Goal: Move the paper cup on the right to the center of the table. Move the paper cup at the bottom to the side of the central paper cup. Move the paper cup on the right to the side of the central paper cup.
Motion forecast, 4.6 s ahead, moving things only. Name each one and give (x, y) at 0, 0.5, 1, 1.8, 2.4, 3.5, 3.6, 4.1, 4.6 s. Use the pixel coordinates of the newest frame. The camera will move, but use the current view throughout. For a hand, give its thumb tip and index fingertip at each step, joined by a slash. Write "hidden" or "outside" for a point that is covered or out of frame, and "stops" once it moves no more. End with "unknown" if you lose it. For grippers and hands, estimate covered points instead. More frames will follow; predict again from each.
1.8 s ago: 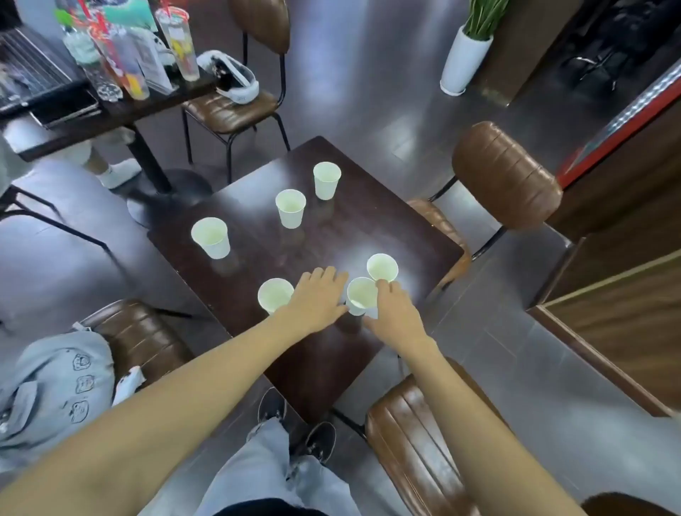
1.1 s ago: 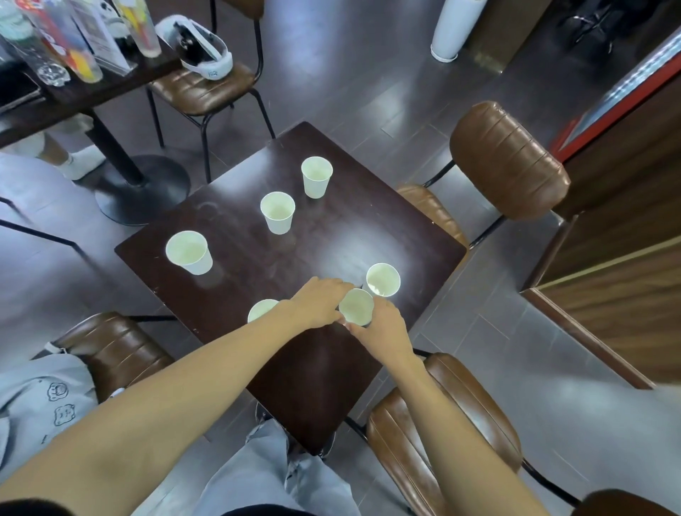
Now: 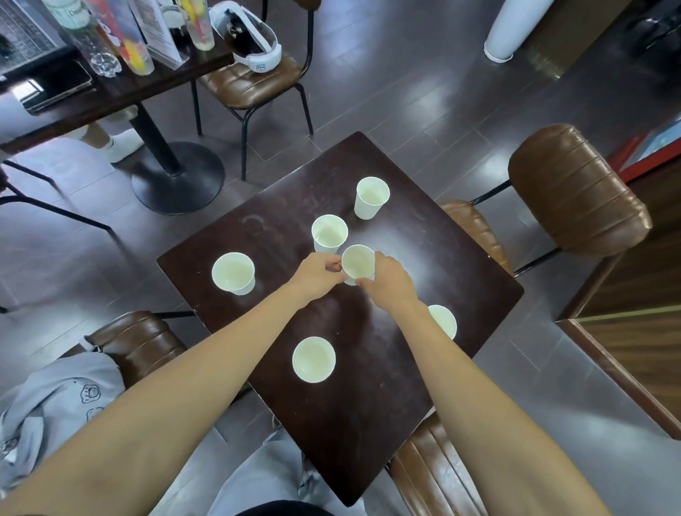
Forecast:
white paper cup: (314, 360) (314, 360) (314, 360) (319, 361) (371, 315) (381, 287) stops
white paper cup: (441, 322) (441, 322) (441, 322) (441, 322) (441, 322) (441, 322) (441, 322) (438, 328) (432, 333)
left hand: (345, 277)/(345, 275) (336, 275)/(346, 268) (313, 280)/(319, 274) (290, 361)/(309, 348) (350, 317)/(365, 314) (348, 294)/(353, 290) (342, 300)/(349, 297) (421, 336)/(423, 324) (417, 321)/(419, 329)
right hand: (360, 279)/(375, 265) (357, 274)/(372, 259) (363, 286)/(379, 273) (347, 356)/(335, 349) (382, 319)/(379, 308) (399, 290)/(406, 277) (413, 291)/(421, 277) (461, 339)/(459, 328) (462, 347)/(450, 334)

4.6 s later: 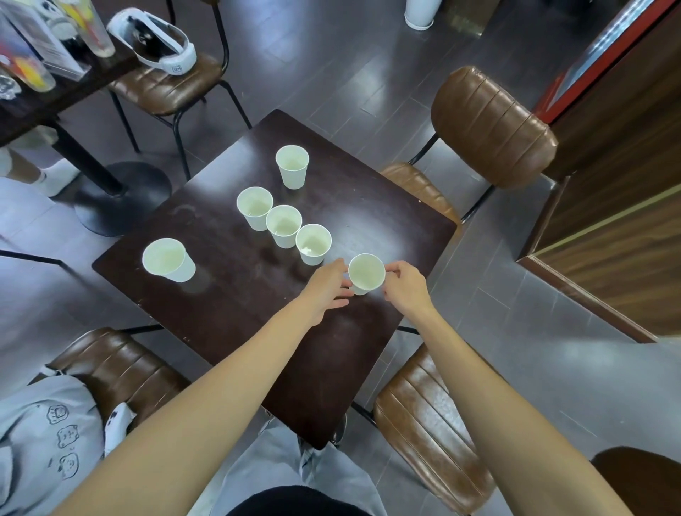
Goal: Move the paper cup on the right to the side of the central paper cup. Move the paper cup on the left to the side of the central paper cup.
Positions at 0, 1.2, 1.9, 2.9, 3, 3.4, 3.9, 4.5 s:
white paper cup: (365, 273) (273, 258) (278, 257) stops
white paper cup: (168, 260) (168, 260) (168, 260) (170, 259) (171, 259) (211, 247) (249, 247) (252, 241)
left hand: (344, 262)/(352, 272) (222, 213)/(264, 246) (231, 221)/(265, 246) (166, 279)/(153, 248) (166, 277)/(155, 249) (197, 264)/(192, 234) (235, 260)/(234, 233) (248, 250)/(241, 228)
right hand: (394, 279)/(385, 272) (294, 269)/(286, 273) (300, 267)/(295, 270) (166, 277)/(172, 244) (167, 277)/(175, 244) (204, 267)/(225, 238) (236, 262)/(260, 235) (262, 249)/(281, 222)

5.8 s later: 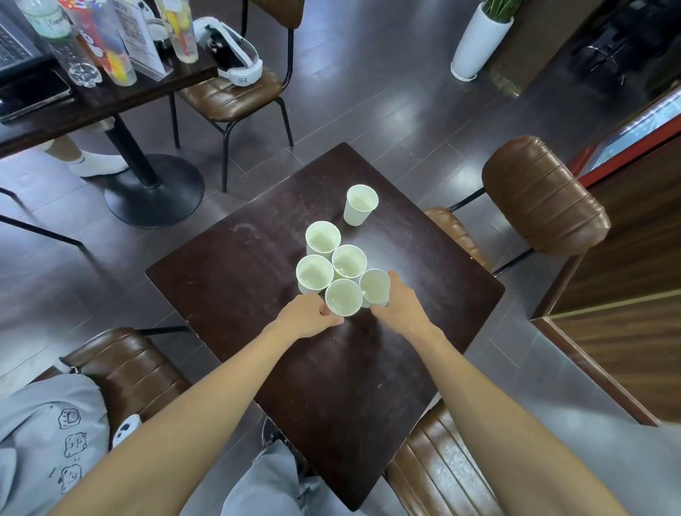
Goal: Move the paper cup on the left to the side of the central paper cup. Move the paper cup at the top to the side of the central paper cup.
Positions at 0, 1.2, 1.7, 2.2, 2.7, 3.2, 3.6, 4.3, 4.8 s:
white paper cup: (361, 204) (360, 202) (359, 204) (358, 185) (324, 262) (304, 327) (301, 333) (308, 314) (309, 309)
left hand: (341, 320)/(321, 330) (347, 217)/(349, 186) (349, 211)/(354, 193) (351, 200)/(357, 171) (321, 296)/(325, 254) (302, 363)/(308, 316) (294, 361)/(299, 319) (301, 338)/(302, 303) (302, 331)/(300, 298)
right hand: (375, 307)/(385, 284) (361, 216)/(384, 194) (349, 214)/(365, 201) (347, 199)/(364, 183) (317, 294)/(332, 261) (294, 352)/(312, 318) (294, 360)/(303, 335) (300, 349)/(306, 327) (297, 347)/(305, 324)

